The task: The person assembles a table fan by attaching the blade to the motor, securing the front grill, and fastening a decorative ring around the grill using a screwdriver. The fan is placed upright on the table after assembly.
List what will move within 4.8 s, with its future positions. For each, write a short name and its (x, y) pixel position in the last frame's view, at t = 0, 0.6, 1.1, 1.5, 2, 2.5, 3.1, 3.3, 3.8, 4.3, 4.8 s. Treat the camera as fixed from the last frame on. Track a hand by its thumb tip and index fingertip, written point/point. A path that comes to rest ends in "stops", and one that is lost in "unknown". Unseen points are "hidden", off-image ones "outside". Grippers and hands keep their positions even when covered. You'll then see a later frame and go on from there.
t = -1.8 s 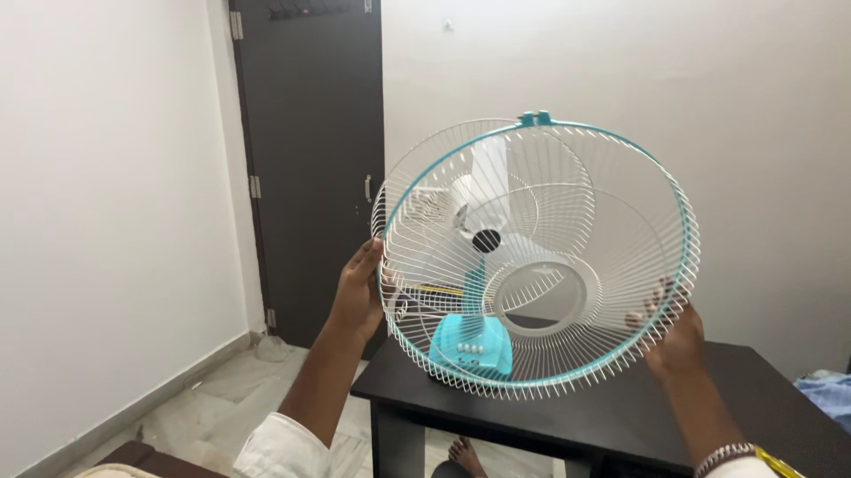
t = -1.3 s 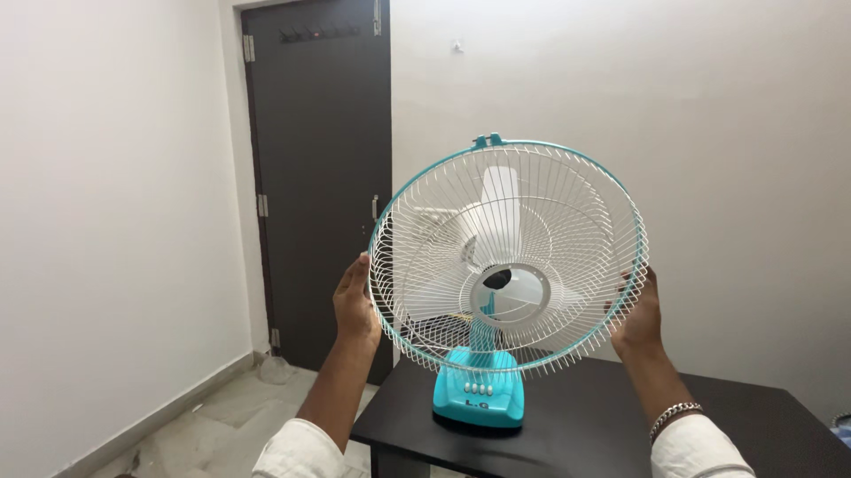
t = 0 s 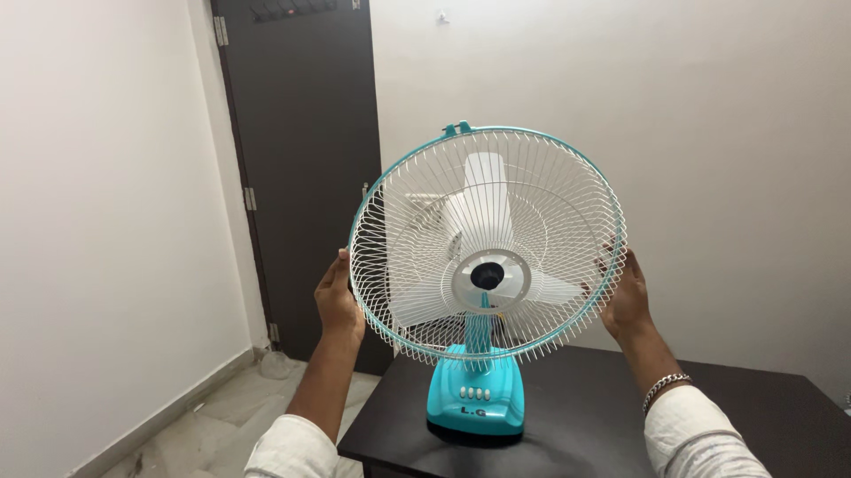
left hand: (342, 254)/(355, 252) (340, 256)/(354, 259) (341, 254)/(357, 250) (344, 255)/(356, 251) (341, 256)/(355, 260) (345, 290)/(353, 282) (375, 331)/(397, 311) (377, 327)/(400, 307) (370, 321)/(384, 303) (365, 316)/(374, 312) (354, 233)/(357, 222)
right hand: (625, 252)/(611, 241) (621, 250)/(609, 246) (624, 250)/(614, 249) (621, 249)/(610, 247) (657, 289)/(624, 269) (589, 318)/(601, 298) (611, 314)/(590, 295) (610, 317)/(591, 300) (618, 310)/(601, 300) (615, 295)/(596, 280) (643, 234)/(621, 227)

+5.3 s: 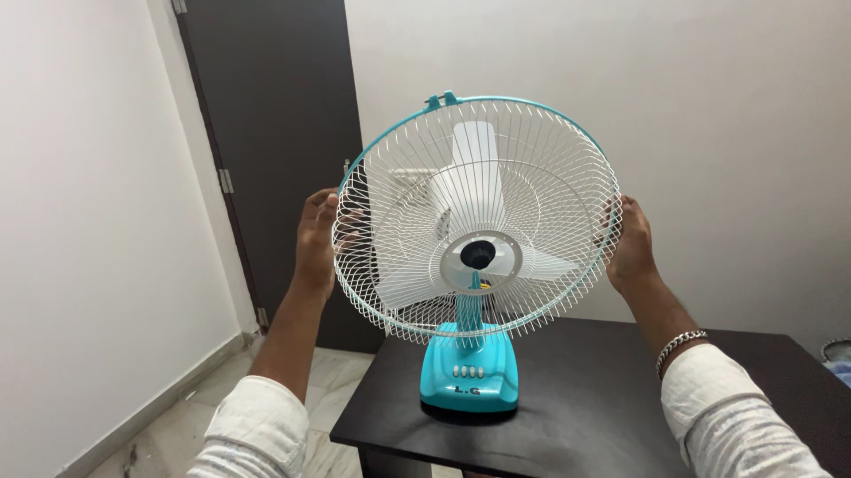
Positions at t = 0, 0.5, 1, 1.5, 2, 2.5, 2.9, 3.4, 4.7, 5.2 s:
teal table fan with white blades: (473, 279) (473, 279) (473, 279) (473, 279) (473, 279) (482, 279) (481, 279) (519, 343) stops
left hand: (331, 200)/(341, 196) (330, 200)/(349, 200) (325, 206)/(344, 207) (312, 244)/(313, 234) (447, 433)/(424, 368) (451, 398)/(441, 359) (448, 387)/(444, 353) (407, 344)/(447, 342) (331, 326)/(339, 308) (439, 261)/(457, 222)
right hand: (626, 205)/(608, 201) (625, 200)/(610, 197) (626, 190)/(608, 187) (653, 203)/(626, 191) (526, 402)/(545, 353) (497, 407)/(516, 353) (490, 396)/(507, 347) (555, 349)/(529, 340) outside (764, 310)/(655, 248)

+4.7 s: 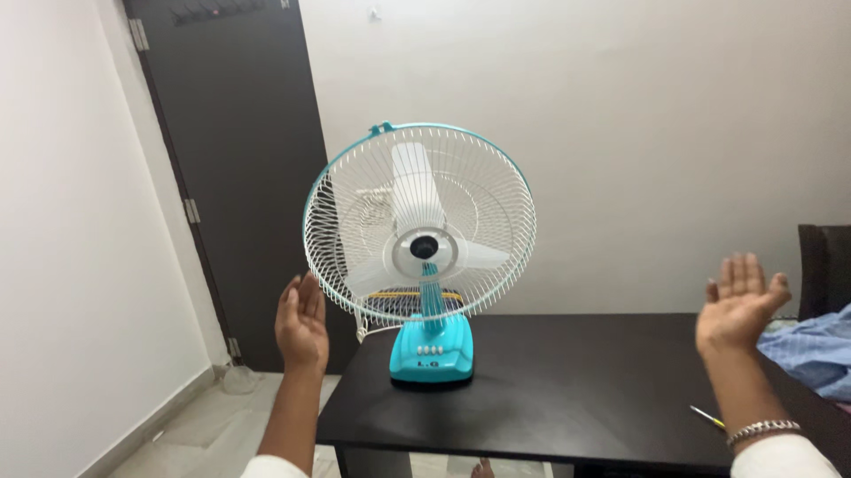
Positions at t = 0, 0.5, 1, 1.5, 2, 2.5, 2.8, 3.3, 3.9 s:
yellow-handled screwdriver: (718, 424) (718, 424) (718, 424) (706, 409) (696, 395) (575, 378) (552, 369) (546, 362) (534, 348)
left hand: (289, 293)/(296, 278) (372, 211)/(387, 182) (411, 271)/(374, 232) (333, 337)/(319, 343) (368, 338)/(354, 337) (392, 338)/(378, 331) (415, 342)/(406, 332) (440, 368)/(437, 339) (441, 320)/(432, 323)
right hand: (784, 279)/(748, 253) (611, 227)/(542, 193) (486, 299)/(543, 210) (648, 360)/(659, 336) (685, 376)/(674, 358) (558, 367)/(563, 346) (539, 371)/(539, 362) (494, 366)/(506, 332) (541, 318)/(536, 315)

